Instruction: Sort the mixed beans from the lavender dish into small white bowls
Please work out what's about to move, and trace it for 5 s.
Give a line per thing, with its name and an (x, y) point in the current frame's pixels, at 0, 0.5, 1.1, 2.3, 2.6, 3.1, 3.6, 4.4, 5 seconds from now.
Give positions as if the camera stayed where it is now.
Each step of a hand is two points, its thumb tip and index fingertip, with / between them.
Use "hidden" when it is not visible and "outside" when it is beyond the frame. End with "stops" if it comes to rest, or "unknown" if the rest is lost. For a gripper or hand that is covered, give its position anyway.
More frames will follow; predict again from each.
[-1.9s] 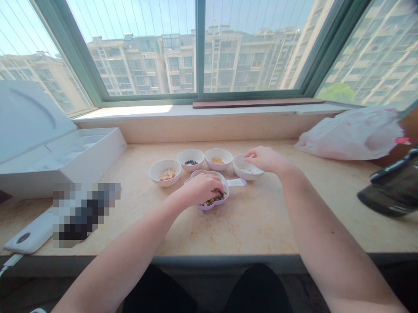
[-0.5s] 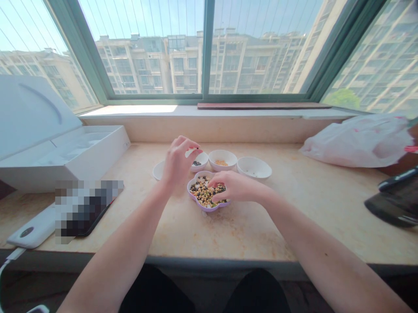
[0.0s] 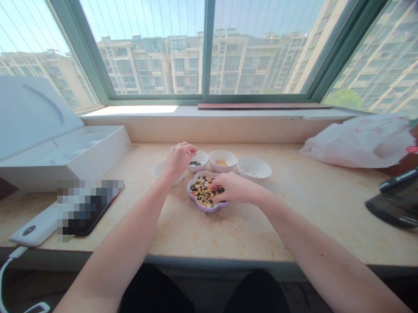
small black bean: hidden hidden hidden (221, 160) (217, 164) (203, 155) hidden hidden hidden
left hand: (192, 154)/(197, 154) (196, 159)/(199, 154) (198, 163)/(200, 161) (219, 170)/(216, 162) (218, 167)/(220, 166) (206, 155)/(207, 160) (194, 160)/(193, 159) (202, 166)/(203, 166) (192, 162)/(194, 163)
right hand: (215, 201)/(220, 200) (215, 194)/(211, 198) (212, 190)/(209, 192) (225, 152)/(222, 164) (218, 161)/(216, 170) (213, 158)/(208, 169) (206, 205)/(205, 200) (207, 197)/(206, 199) (230, 153)/(227, 159)

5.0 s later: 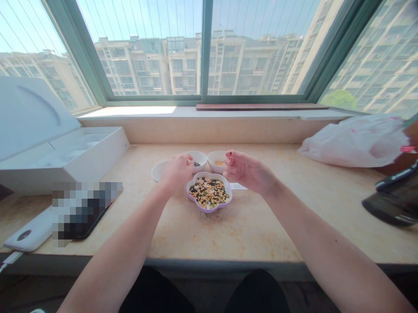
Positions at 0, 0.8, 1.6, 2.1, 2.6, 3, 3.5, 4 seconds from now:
small black bean: (231, 154) (248, 140) (214, 168) (194, 156) hidden hidden hidden hidden
small yellow bean: hidden hidden hidden hidden hidden hidden (205, 185) (219, 163)
left hand: (191, 163)/(193, 163) (212, 173)/(216, 172) (213, 167)/(217, 169) (193, 157)/(196, 158) (192, 161)/(195, 156) (193, 162)/(196, 158) (195, 164)/(198, 161) (216, 194)/(214, 194)
right hand: (229, 153)/(226, 160) (243, 141)/(234, 145) (214, 170)/(211, 172) (209, 190)/(208, 192) unknown

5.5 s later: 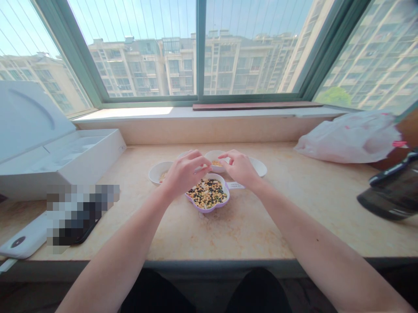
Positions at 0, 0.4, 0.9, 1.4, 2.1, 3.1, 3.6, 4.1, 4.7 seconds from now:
small yellow bean: (210, 166) (210, 168) (208, 163) (217, 158) hidden hidden hidden hidden hidden
small yellow bean: hidden hidden hidden hidden (202, 179) (228, 148) (225, 155) (225, 159) hidden
left hand: (209, 167)/(209, 169) (209, 169)/(209, 172) (207, 165)/(209, 167) (216, 159)/(217, 162) (198, 164)/(201, 161) (186, 163)/(189, 160) (189, 165)/(193, 163) (191, 166)/(195, 164) (215, 198)/(216, 195)
right hand: (220, 161)/(217, 161) (214, 167)/(212, 169) (205, 198)/(207, 201) (204, 198)/(203, 200) (205, 179)/(201, 184) (230, 148)/(227, 149) (223, 156)/(225, 158) (224, 158)/(225, 161) (226, 159)/(222, 159)

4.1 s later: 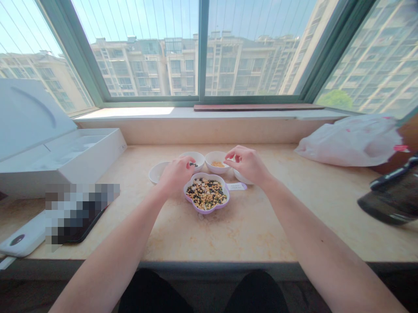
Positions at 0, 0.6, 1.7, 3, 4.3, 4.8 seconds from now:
left hand: (191, 167)/(195, 165) (214, 199)/(216, 196) (215, 197)/(214, 203) (215, 191)/(214, 196) (215, 176)/(217, 176) (217, 200)/(217, 203)
right hand: (224, 159)/(226, 162) (226, 160)/(222, 160) (222, 163)/(219, 164) (220, 164)/(218, 165) (216, 160)/(215, 162) (228, 159)/(221, 158)

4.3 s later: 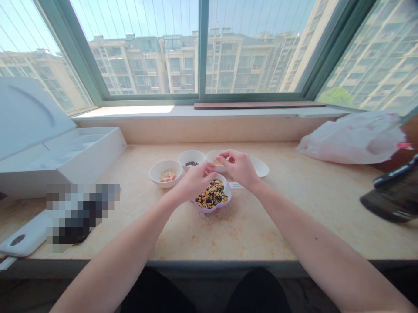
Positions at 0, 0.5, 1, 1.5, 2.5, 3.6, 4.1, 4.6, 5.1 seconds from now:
pale pinkish bean: hidden hidden hidden hidden hidden hidden (212, 167) (182, 146) (169, 164)
left hand: (217, 175)/(218, 175) (218, 199)/(219, 202) (219, 195)/(219, 198) (217, 176)/(215, 179) (205, 187)/(209, 190) (205, 186)/(213, 191) (210, 172)/(210, 170) (182, 149)/(180, 147) (165, 166)/(172, 165)
right hand: (217, 158)/(216, 161) (229, 158)/(222, 156) (229, 156)/(225, 156) (217, 166)/(214, 168) (223, 157)/(220, 157) (222, 160)/(220, 158) (217, 166)/(214, 167) (212, 188)/(206, 193) (209, 185)/(207, 189)

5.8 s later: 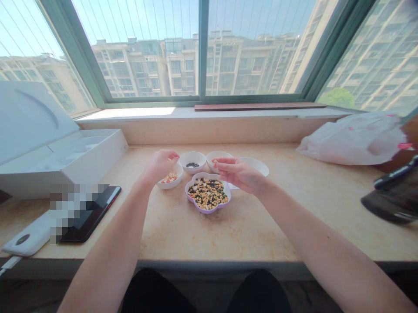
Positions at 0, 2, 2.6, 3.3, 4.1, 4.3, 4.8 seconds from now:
small white bean: hidden hidden (207, 181) (220, 162) (247, 162) hidden hidden
left hand: (177, 160)/(181, 161) (169, 172)/(169, 174) (173, 166)/(173, 170) (216, 202)/(213, 202) (217, 197)/(216, 203) (218, 193)/(217, 198) (214, 167)/(211, 173)
right hand: (214, 166)/(211, 164) (216, 201)/(219, 206) (208, 181)/(208, 187) (219, 163)/(220, 166) (250, 165)/(246, 165) (249, 165)/(246, 165) (232, 160)/(231, 163)

